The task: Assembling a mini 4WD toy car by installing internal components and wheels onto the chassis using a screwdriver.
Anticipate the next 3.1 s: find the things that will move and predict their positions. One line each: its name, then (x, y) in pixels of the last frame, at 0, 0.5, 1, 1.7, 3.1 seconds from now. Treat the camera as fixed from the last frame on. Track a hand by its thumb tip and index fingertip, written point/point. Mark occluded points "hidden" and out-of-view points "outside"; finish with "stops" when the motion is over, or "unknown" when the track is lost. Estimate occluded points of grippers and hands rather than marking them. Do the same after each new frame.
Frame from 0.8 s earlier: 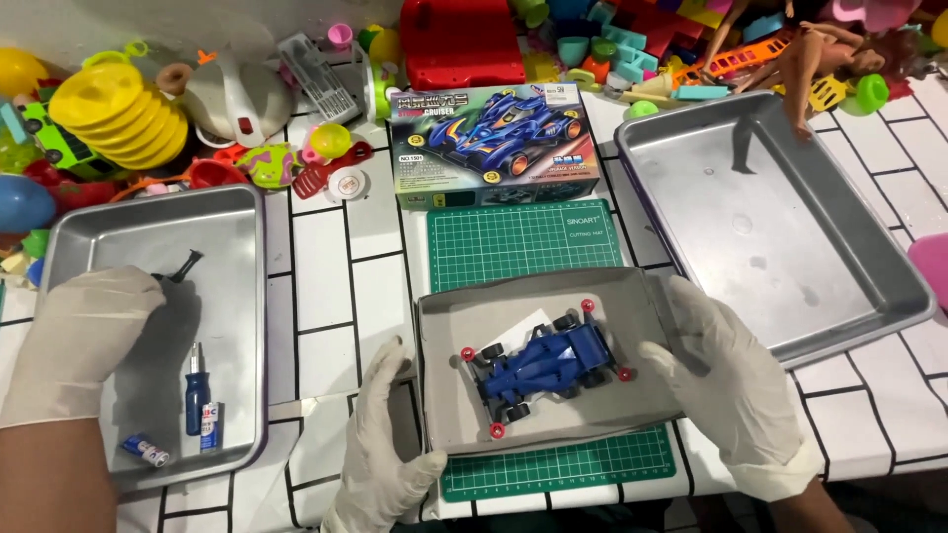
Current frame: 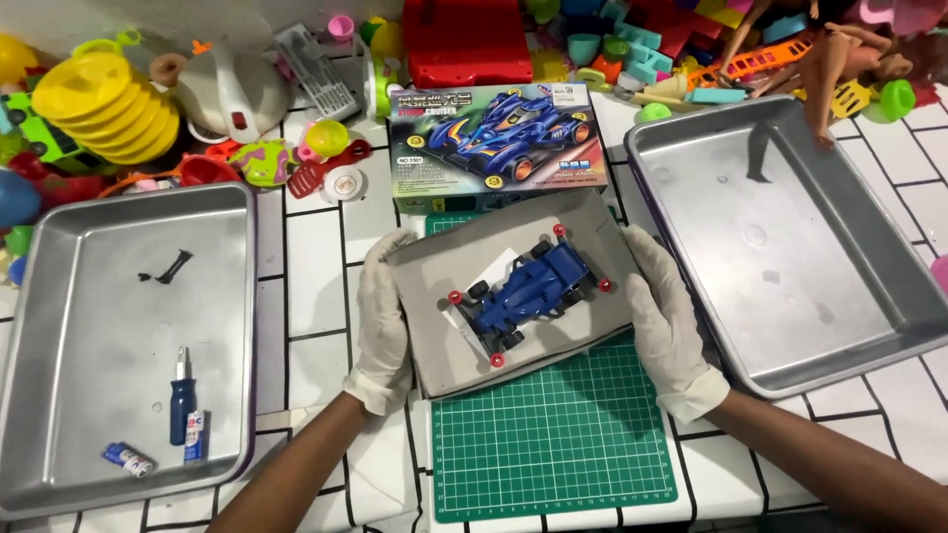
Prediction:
open gray cardboard box: (511, 293) (517, 305) (507, 307) (514, 312) (518, 308)
blue mini 4WD toy car: (529, 293) (528, 305) (529, 307) (532, 315) (523, 304)
left hand: (379, 259)/(405, 232) (416, 291)/(401, 232) (419, 297)/(401, 235) (426, 299)/(407, 239) (410, 291)/(405, 239)
right hand: (634, 275)/(632, 227) (646, 278)/(629, 238) (590, 325)/(602, 241) (583, 345)/(571, 268) (655, 276)/(650, 223)

